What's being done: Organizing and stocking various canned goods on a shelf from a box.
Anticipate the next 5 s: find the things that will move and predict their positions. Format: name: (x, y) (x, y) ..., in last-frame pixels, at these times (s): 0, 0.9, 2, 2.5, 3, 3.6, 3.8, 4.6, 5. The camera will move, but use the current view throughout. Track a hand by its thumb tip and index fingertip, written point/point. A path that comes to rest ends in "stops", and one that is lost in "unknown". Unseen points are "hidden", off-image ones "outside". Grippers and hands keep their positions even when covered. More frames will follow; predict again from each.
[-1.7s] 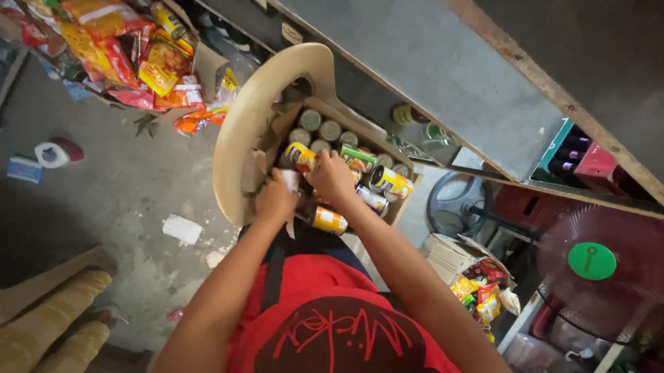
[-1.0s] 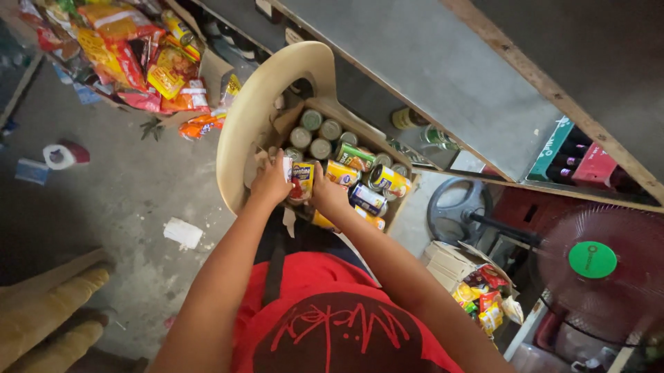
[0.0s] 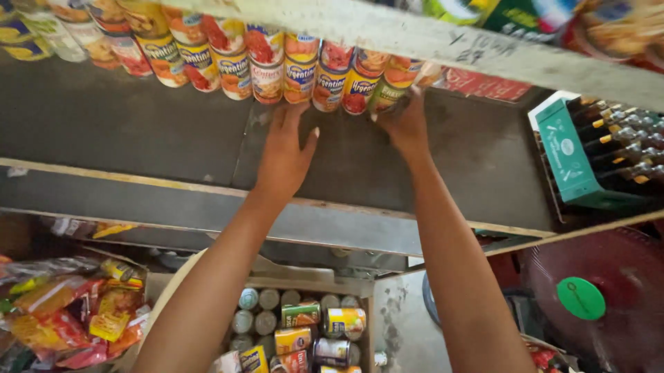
stack of green Fresca can and yellow Argentina can: (394, 83) (420, 107) (457, 130) (473, 148) (477, 152) stops
stack of yellow Argentina can and white Century Tuna can: (363, 79) (355, 90) (411, 118) (439, 137) (448, 138) stops
stack of Argentina can and blue Purefoods corned beef can: (332, 77) (332, 77) (332, 77) (332, 77) (332, 77) (332, 77) (314, 59) (347, 64) (360, 84)
stack of two yellow Argentina meat loaf cans: (300, 68) (300, 68) (300, 68) (300, 68) (300, 68) (300, 68) (300, 68) (284, 41) (296, 53)
left hand: (315, 131)/(307, 99) (353, 101)/(337, 78) (409, 139)/(386, 115) (426, 173)/(404, 151) (395, 166)/(386, 134) (282, 87)/(262, 56) (284, 85)/(260, 49) (299, 62)/(262, 36) (303, 42)/(290, 39)
right hand: (372, 111)/(394, 81) (396, 132)/(423, 102) (423, 159)/(455, 130) (427, 182)/(458, 151) (473, 211)/(502, 186) (307, 79)/(332, 50) (302, 71)/(325, 53) (327, 88)/(351, 69) (339, 107)/(361, 90)

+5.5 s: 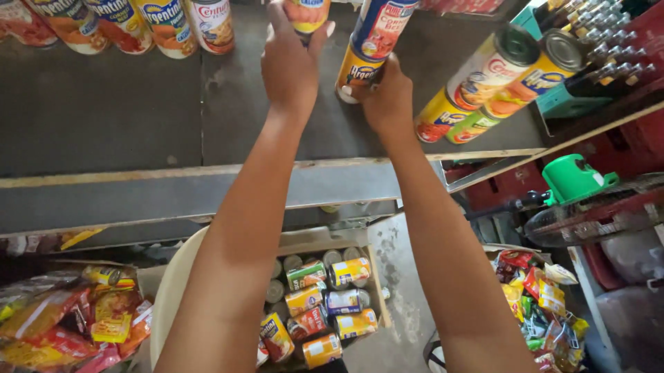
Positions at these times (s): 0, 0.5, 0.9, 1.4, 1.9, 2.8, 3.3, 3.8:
stack of Argentina can and blue Purefoods corned beef can: (370, 50) (399, 72) (410, 75) (425, 78) (442, 88) (426, 91) stops
stack of two yellow Argentina meat loaf cans: (306, 21) (352, 55) (369, 60) (386, 70) (402, 71) (394, 64) (392, 74) (392, 74)
stack of white Century can and Argentina corned beef can: (213, 25) (213, 25) (213, 25) (213, 25) (213, 25) (213, 25) (213, 25) outside
stack of yellow Argentina can and Argentina corned beef can: (168, 27) (168, 27) (168, 27) (168, 27) (168, 27) (168, 27) (168, 27) outside
left hand: (328, 20)/(280, 2) (372, 69)/(338, 51) (389, 86)/(353, 67) (404, 94)/(370, 76) (418, 96)/(382, 76) (408, 91)/(378, 68) (229, 73)/(201, 47) (144, 31)/outside
right hand: (350, 84)/(375, 59) (381, 112)/(400, 95) (389, 123)/(410, 108) (394, 129)/(424, 112) (444, 102)/(480, 84) (460, 122)/(481, 108) (304, 132)/(308, 106) (173, 15)/outside

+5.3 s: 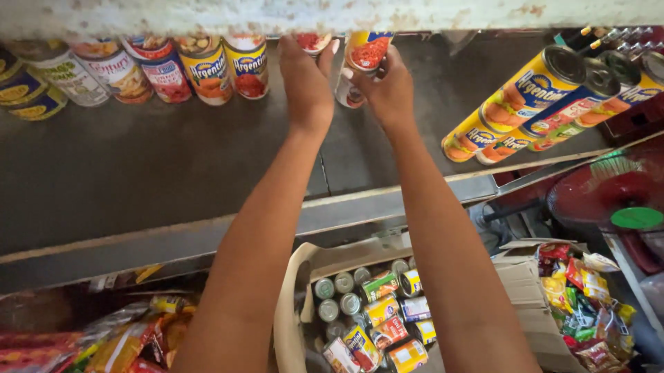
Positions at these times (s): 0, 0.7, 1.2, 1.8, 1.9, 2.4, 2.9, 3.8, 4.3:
stack of white Century can and Argentina corned beef can: (361, 66) (397, 88) (443, 114) (477, 122) (478, 124) (475, 122) (483, 120) (489, 114) (489, 144)
stack of yellow Argentina can and Argentina corned beef can: (311, 47) (352, 75) (401, 99) (432, 99) (433, 100) (436, 107) (442, 102) (450, 98) (452, 130)
left hand: (329, 46)/(303, 40) (373, 103)/(339, 81) (421, 130)/(387, 110) (448, 132)/(420, 106) (445, 133)/(417, 104) (447, 139)/(429, 113) (451, 135)/(435, 106) (452, 139)/(435, 102) (247, 88)/(210, 67)
right hand: (348, 73)/(366, 50) (382, 116)/(396, 97) (425, 140)/(445, 130) (455, 151)/(470, 136) (457, 151)/(472, 135) (451, 147)/(479, 143) (461, 146)/(480, 134) (468, 142)/(510, 132) (345, 140)/(368, 107)

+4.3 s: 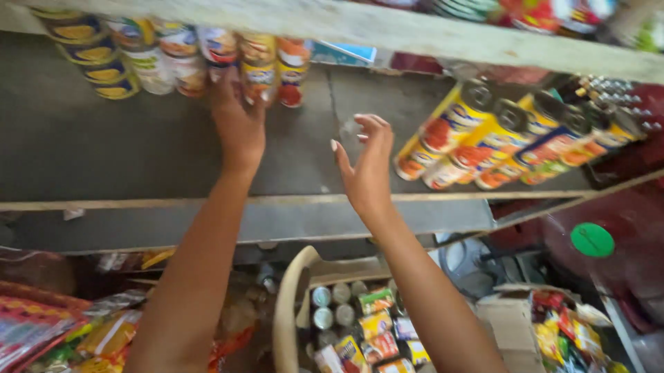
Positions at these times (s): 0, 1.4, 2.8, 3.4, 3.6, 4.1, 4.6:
yellow Argentina meat loaf can: (295, 51) hidden (352, 163) (344, 175) (342, 206) (434, 347) (374, 345)
yellow 555 can: (258, 49) hidden (295, 146) (289, 190) stops
yellow Argentina corned beef can: (292, 86) (305, 111) (328, 198) (329, 209) stops
orange-yellow Argentina can: (259, 84) hidden (294, 191) (298, 218) stops
left hand: (257, 91)/(227, 67) (276, 83)/(277, 81) (307, 178)/(278, 151) (299, 244)/(257, 211) (338, 258)/(323, 215) (393, 327)/(380, 291) (369, 346)/(355, 341)
right hand: (339, 147)/(362, 119) (317, 96)/(321, 86) (322, 184)/(336, 166) (330, 195)/(356, 155) (332, 191)/(356, 151) (400, 324)/(433, 270) (378, 370)/(374, 334)

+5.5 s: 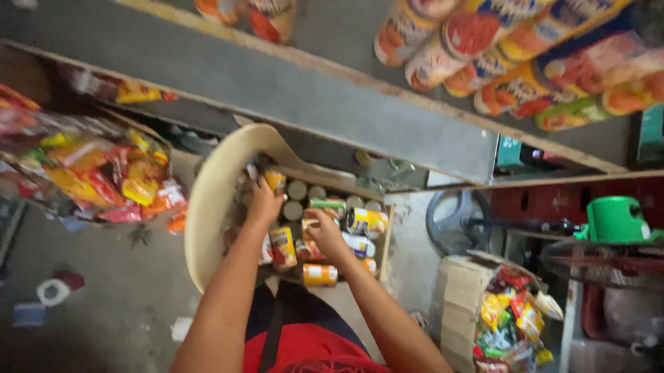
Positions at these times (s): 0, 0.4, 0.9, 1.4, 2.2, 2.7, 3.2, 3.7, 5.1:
yellow Argentina meat loaf can: (273, 181) (266, 206) (266, 206) (273, 195) (280, 186) (280, 186) (277, 199) stops
yellow 555 can: outside outside outside (305, 147) (299, 188) (299, 194) (299, 203) stops
yellow Argentina corned beef can: (272, 19) (272, 19) (272, 19) (272, 19) (272, 19) (272, 19) (272, 19) outside (318, 192)
left hand: (284, 196)/(261, 174) (252, 97)/(233, 64) outside (288, 195)/(281, 132) (287, 197)/(268, 178) (287, 192)/(263, 178) (274, 69)/(258, 8) (308, 37)/outside (284, 203)/(259, 173)
right hand: (306, 228)/(305, 211) (317, 131)/(320, 109) outside (315, 166)/(357, 125) (296, 196)/(313, 179) (311, 193)/(324, 176) (336, 73)/(358, 34) (317, 16)/outside (326, 202)/(319, 179)

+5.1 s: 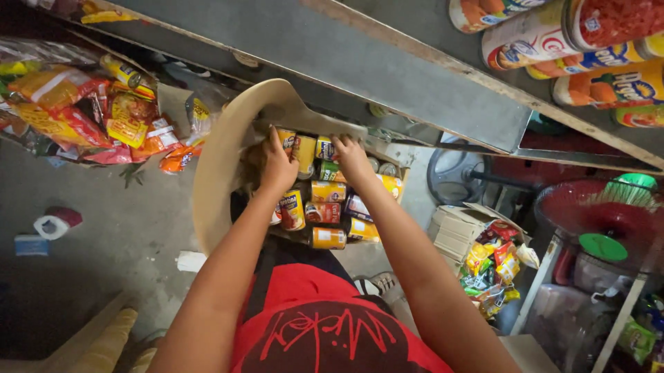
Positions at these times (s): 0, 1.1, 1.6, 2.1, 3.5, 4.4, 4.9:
yellow Argentina corned beef can: (330, 148) (354, 165) stops
orange-yellow Argentina can: outside outside (386, 14) (317, 196) (306, 190) (310, 187) (322, 184)
left hand: (294, 157)/(269, 124) outside (358, 50)/outside (286, 171)/(280, 163) (277, 164)/(272, 159) (284, 170)/(270, 158) (307, 139)/(286, 116)
right hand: (336, 159)/(331, 134) outside (373, 60)/outside (328, 205)/(325, 184) (315, 202)/(322, 181) (327, 202)/(332, 174) (371, 180)/(380, 153)

